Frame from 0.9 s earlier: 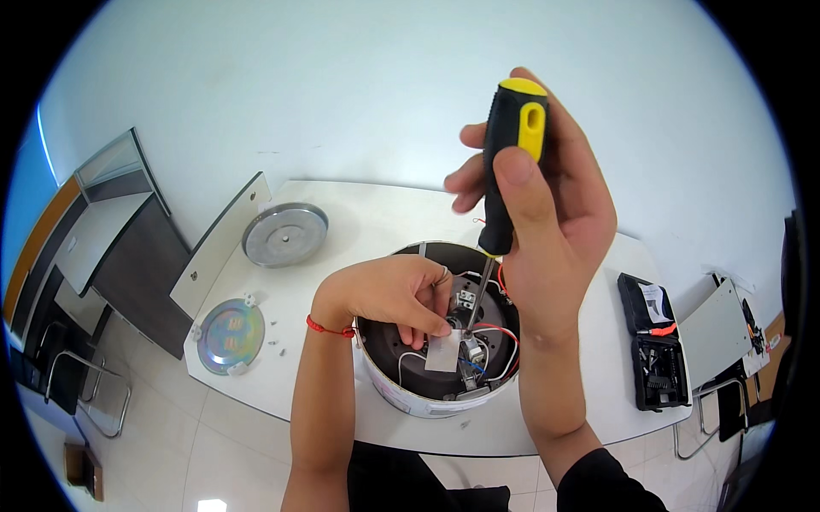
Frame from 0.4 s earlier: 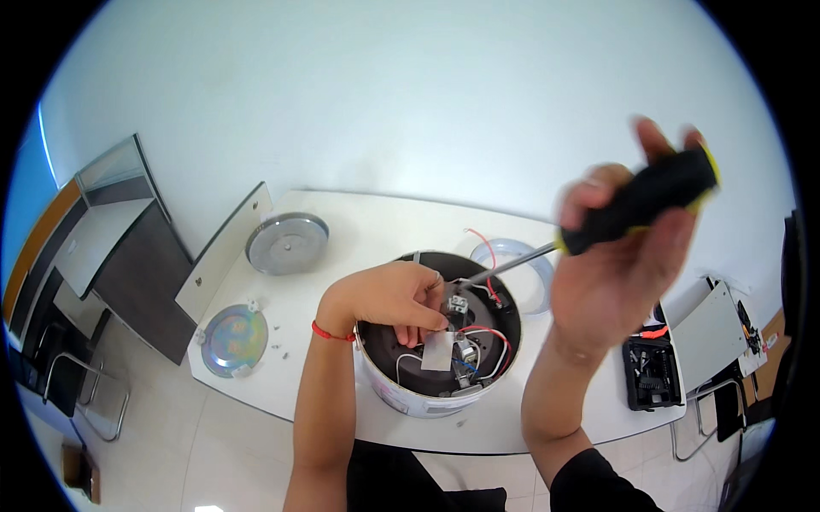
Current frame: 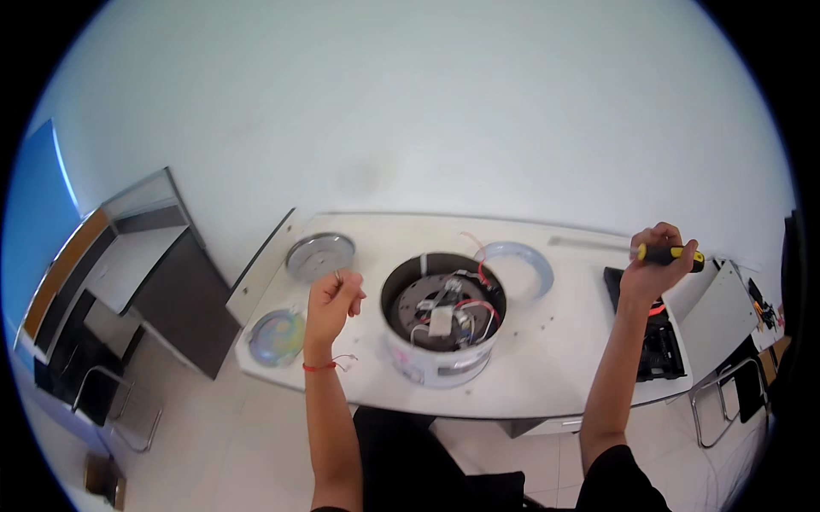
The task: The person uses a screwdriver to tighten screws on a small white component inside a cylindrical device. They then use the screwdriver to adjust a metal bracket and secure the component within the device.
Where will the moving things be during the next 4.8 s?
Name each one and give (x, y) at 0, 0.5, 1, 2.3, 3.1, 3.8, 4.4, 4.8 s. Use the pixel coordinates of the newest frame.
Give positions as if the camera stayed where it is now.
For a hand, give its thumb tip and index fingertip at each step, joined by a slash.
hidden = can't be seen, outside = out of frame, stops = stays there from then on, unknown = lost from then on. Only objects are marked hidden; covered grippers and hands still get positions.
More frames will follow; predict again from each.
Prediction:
black and yellow screwdriver: (647, 253) (581, 273) (571, 278) (573, 273) (572, 274) (570, 274) (569, 273) (588, 257)
left hand: (357, 277)/(359, 290) (309, 307)/(304, 295) (319, 311)/(317, 298) (409, 265)/(427, 248) (411, 266)/(428, 251) (410, 264)/(428, 250) (360, 238)/(385, 219) (349, 234)/(388, 215)
right hand: (693, 242)/(656, 237) (576, 279)/(577, 267) (552, 296)/(566, 273) (561, 291)/(567, 269) (558, 293)/(565, 268) (557, 292)/(564, 268) (557, 292)/(564, 268) (576, 267)/(582, 248)

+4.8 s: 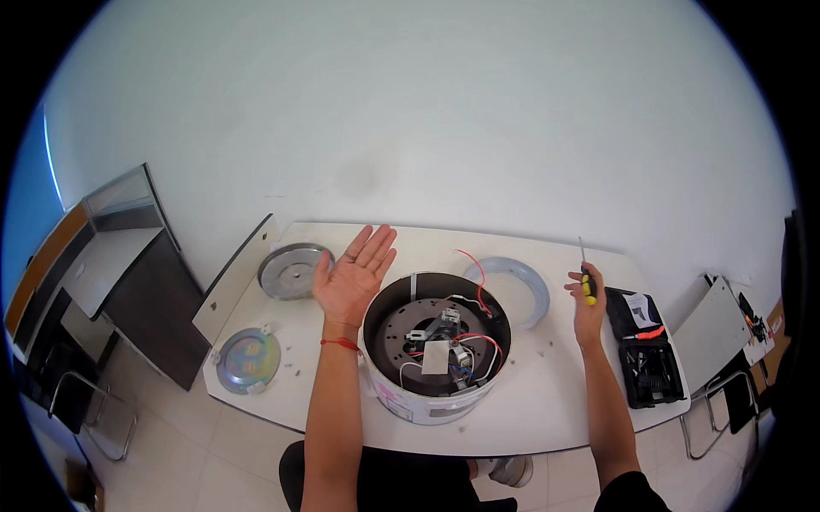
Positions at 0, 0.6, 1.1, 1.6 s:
black and yellow screwdriver: (587, 276) (554, 284) (553, 285) (548, 288)
left hand: (325, 247)/(370, 227) (368, 250)/(374, 246) (356, 241)/(369, 237) (375, 248)/(370, 259)
right hand: (574, 286)/(581, 266) (595, 289)/(560, 273) (593, 290)/(558, 278) (588, 291)/(553, 280)

